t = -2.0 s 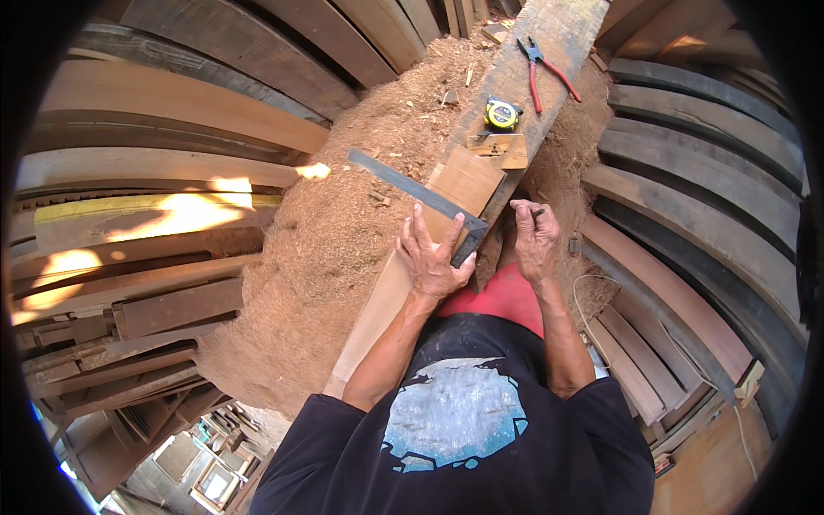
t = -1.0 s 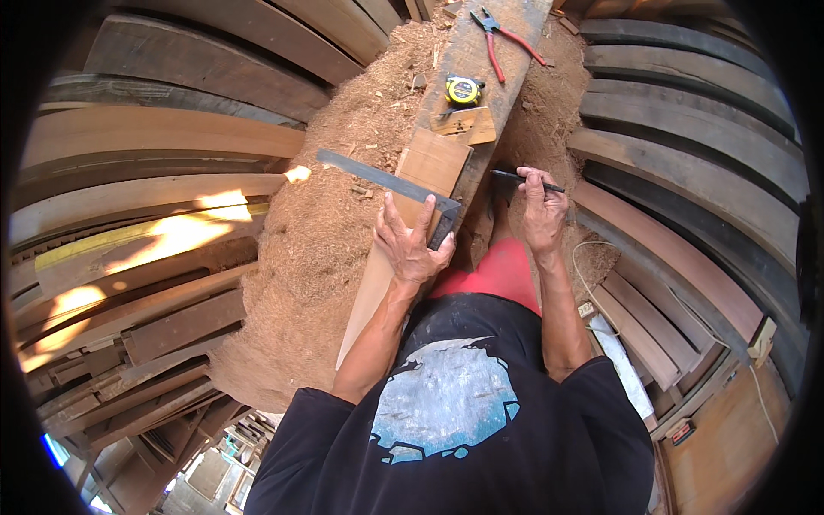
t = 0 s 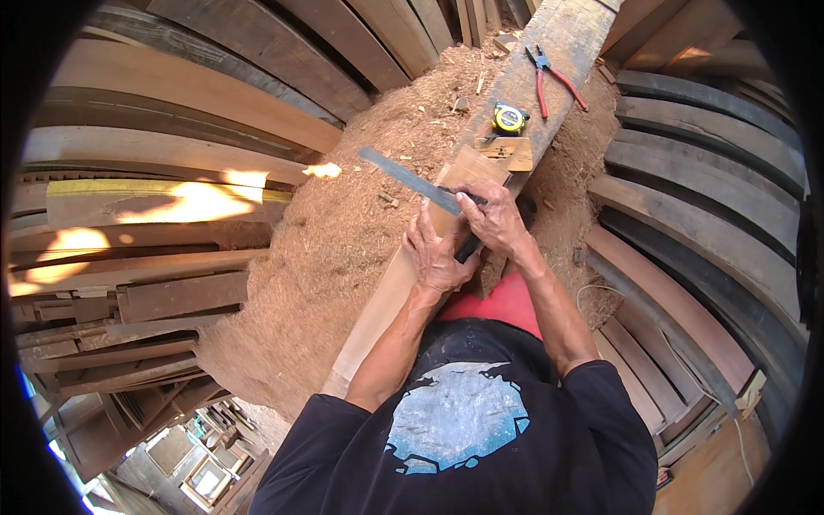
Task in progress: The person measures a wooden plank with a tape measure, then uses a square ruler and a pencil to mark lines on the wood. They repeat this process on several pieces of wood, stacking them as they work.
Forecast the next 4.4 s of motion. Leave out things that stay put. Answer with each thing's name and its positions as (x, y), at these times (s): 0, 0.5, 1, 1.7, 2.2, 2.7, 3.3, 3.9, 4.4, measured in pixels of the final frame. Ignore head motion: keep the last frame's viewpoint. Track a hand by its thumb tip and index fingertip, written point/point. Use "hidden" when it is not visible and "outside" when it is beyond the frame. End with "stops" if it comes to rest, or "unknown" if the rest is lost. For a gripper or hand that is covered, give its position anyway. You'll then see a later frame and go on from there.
metal try square with black handle: (431, 193) (441, 197) (440, 193) (439, 192) (443, 194) (466, 185) (627, 178) (577, 103) (503, 98)
black pencil: (469, 196) (516, 212) (516, 205) (482, 188) (517, 208) (528, 217) (629, 192) (595, 114) hidden
wooden plank with one tan face and one gray face: (402, 273) (407, 271) (405, 271) (402, 274) (405, 273) (407, 270) (412, 255) (411, 268) (411, 272)
left hand: (474, 255)/(467, 210) (475, 253)/(471, 210) (477, 252)/(470, 209) (480, 253)/(473, 209) (479, 252)/(473, 209) (478, 251)/(451, 204) (465, 240)/(450, 192) (482, 279)/(449, 246) (485, 272)/(447, 246)
right hand: (460, 197)/(457, 192) (509, 209)/(510, 211) (510, 200)/(509, 203) (478, 187)/(475, 183) (502, 212)/(506, 209) (510, 215)/(498, 223) (608, 180)/(607, 187) (570, 125)/(569, 121) (504, 133)/(517, 124)

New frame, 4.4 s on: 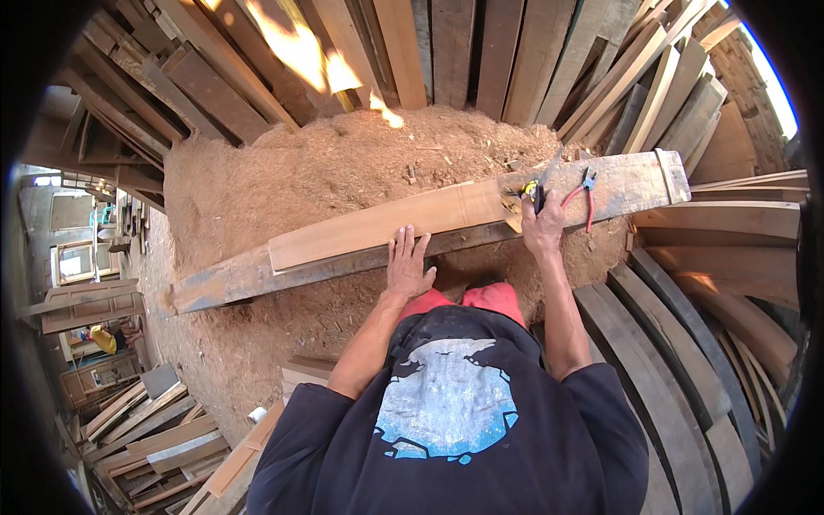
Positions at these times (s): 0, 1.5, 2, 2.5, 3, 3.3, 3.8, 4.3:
metal try square with black handle: (545, 178) (454, 253) (449, 226) (503, 200) (515, 189) (521, 197) (532, 224) (530, 240)
wooden plank with one tan face and one gray face: (386, 227) (365, 232) (368, 227) (370, 217) (377, 223) (380, 223) (388, 219) (389, 224)
left hand: (431, 272)/(424, 232) (408, 236)/(355, 228) (388, 253)/(356, 217) (382, 246)/(344, 212) (369, 254)/(355, 207) (370, 255)/(363, 204) (366, 250)/(369, 198) (362, 256)/(374, 209)
right hand: (526, 197)/(538, 199) (434, 304)/(449, 290) (439, 260)/(451, 256) (494, 214)/(501, 220) (502, 204)/(508, 214) (506, 213)/(510, 221) (519, 235)/(517, 247) (515, 248)/(513, 261)

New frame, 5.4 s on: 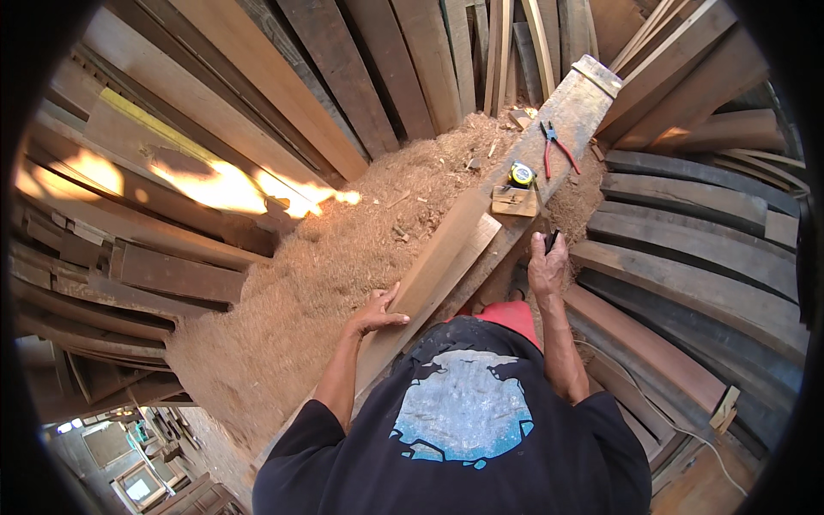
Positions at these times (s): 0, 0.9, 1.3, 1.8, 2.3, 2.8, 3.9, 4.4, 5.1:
metal try square with black handle: (542, 215) (571, 218) (566, 221) (457, 241) (435, 229) (438, 226) (448, 212) (449, 211) (439, 202)
black pencil: hidden (562, 267) (559, 277) hidden hidden hidden hidden hidden (472, 198)
wooden plank with one tan face and one gray face: (415, 291) (416, 281) (416, 275) (431, 269) (431, 268) (427, 268) (433, 265) (434, 263) (420, 274)
left hand: (406, 323)/(395, 287) (397, 295)/(386, 276) (400, 293)/(387, 279) (454, 277)/(426, 239) (466, 276)/(460, 235) (464, 274)/(468, 239) (470, 259)/(477, 225) (472, 258)/(478, 224) (481, 262)/(478, 230)
right hand: (537, 232)/(540, 242) (583, 245)/(573, 240) (584, 257)/(571, 257) (493, 265)/(491, 267) (468, 264)/(466, 264) (467, 260)/(468, 262) (476, 244)/(475, 244) (477, 245)/(475, 244) (473, 200)/(471, 197)

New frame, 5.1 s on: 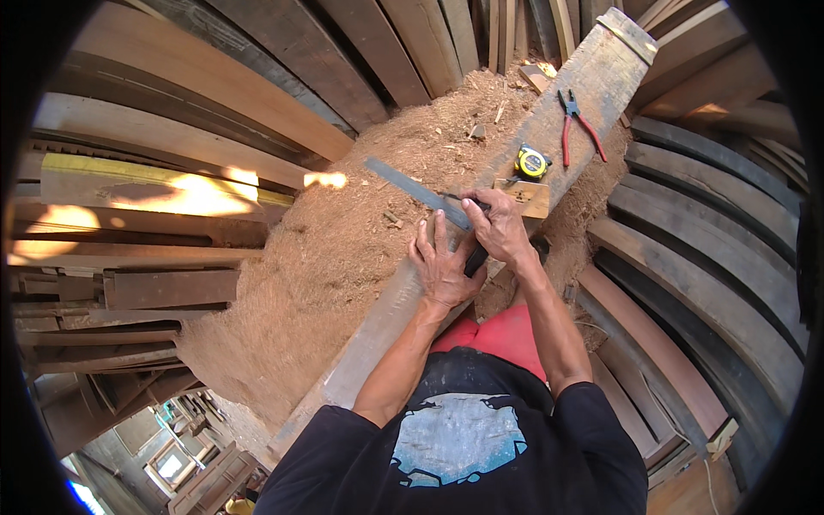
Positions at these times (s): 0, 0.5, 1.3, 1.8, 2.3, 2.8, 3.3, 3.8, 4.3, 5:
metal try square with black handle: (429, 198) (439, 205) (384, 186) (455, 259) (466, 234) (468, 227) (469, 226) (468, 226) (470, 227) (463, 224)
black pencil: (466, 201) (522, 228) (543, 266) (546, 258) (537, 249) (536, 248) (536, 250) (535, 250) (530, 220) (485, 212)
wooden plank with one tan face and one gray face: (403, 296) (406, 297) (424, 290) stops
left hand: (480, 269)/(476, 233) (481, 268)/(479, 229) (337, 231)/(338, 215) (413, 247)/(402, 224) (450, 258)/(444, 220) (452, 259)/(448, 213) stops
right hand: (467, 205)/(466, 198) (513, 233)/(516, 229) (525, 258)/(517, 246) (536, 259)/(532, 242) (529, 246)/(529, 235) (528, 246)/(527, 235) (527, 248)/(526, 237) (526, 247)/(526, 238) (526, 218)/(521, 212) (481, 214)/(477, 203)

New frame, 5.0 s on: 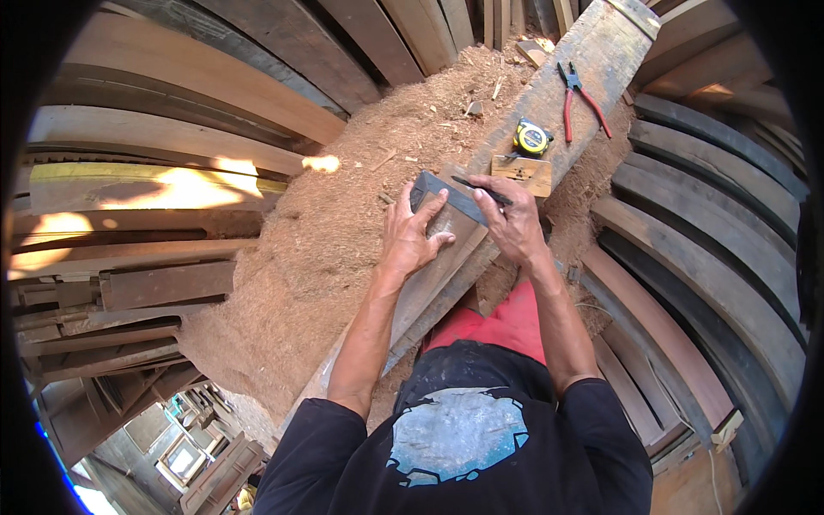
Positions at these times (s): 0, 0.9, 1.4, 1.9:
metal try square with black handle: (461, 203) (466, 208) (453, 243) (458, 228)
black pencil: (483, 191) (533, 221) (549, 246) (555, 241)
left hand: (451, 241)/(446, 194) (447, 241)/(441, 194) (429, 266)/(423, 227) (437, 254)/(429, 210)
right hand: (478, 192)/(475, 181) (524, 216)/(526, 222) (538, 236)/(536, 237) (545, 239)/(539, 236)

